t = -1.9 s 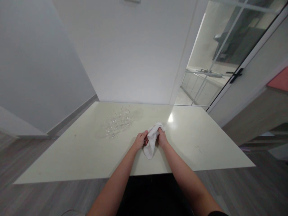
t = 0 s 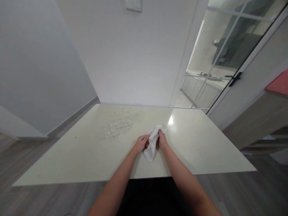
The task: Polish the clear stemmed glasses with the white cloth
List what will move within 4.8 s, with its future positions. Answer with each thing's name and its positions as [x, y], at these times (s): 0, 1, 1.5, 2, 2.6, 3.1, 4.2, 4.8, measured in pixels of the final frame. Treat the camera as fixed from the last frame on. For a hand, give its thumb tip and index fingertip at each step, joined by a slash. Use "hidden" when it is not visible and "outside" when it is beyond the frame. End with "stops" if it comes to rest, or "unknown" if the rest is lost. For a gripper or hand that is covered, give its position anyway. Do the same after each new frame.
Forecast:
white cloth: [152, 142] [150, 139] [151, 139] [152, 136] [151, 141] hidden [156, 137] [156, 137]
left hand: [149, 135]/[148, 143] [145, 132]/[145, 133] [144, 132]/[144, 136] [143, 132]/[143, 134] [141, 131]/[141, 134] [147, 134]/[142, 133] [152, 139]/[149, 135] [152, 138]/[148, 139]

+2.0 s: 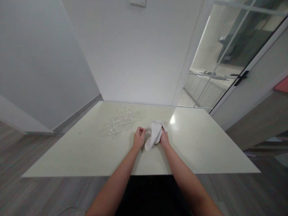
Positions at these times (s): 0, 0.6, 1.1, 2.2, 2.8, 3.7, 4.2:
white cloth: [154, 134] [153, 139] hidden [157, 135] [157, 136] [156, 141] [153, 140]
clear stemmed glass: [150, 131] [149, 132] [147, 130] [152, 132] [152, 132] [158, 128] [153, 128]
left hand: [145, 130]/[145, 132] [143, 129]/[143, 132] [149, 132]/[144, 131] [154, 137]/[151, 133] [154, 136]/[150, 137] [152, 134]/[150, 134] [147, 130]/[146, 128]
right hand: [160, 126]/[158, 126] [154, 130]/[154, 128] unknown

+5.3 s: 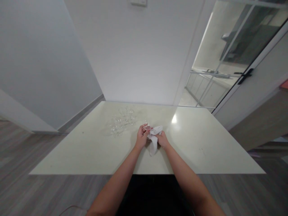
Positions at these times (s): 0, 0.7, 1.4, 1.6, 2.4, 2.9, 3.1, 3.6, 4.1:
white cloth: [154, 139] [158, 140] [160, 134] [159, 134] [157, 139] [159, 142] [160, 143] stops
clear stemmed glass: [149, 128] [153, 132] [152, 131] [151, 130] [152, 133] [154, 134] stops
left hand: [149, 129]/[147, 125] [156, 136]/[152, 127] [155, 134]/[151, 126] [155, 134]/[150, 126] [155, 138]/[153, 126] [156, 139]/[156, 129] stops
right hand: [152, 133]/[152, 132] [157, 130]/[157, 129] [168, 128]/[164, 126] [166, 127]/[161, 126] [157, 130]/[155, 130] [156, 132]/[156, 132] stops

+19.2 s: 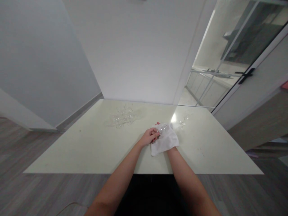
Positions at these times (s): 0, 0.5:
clear stemmed glass: [162, 130] [158, 127]

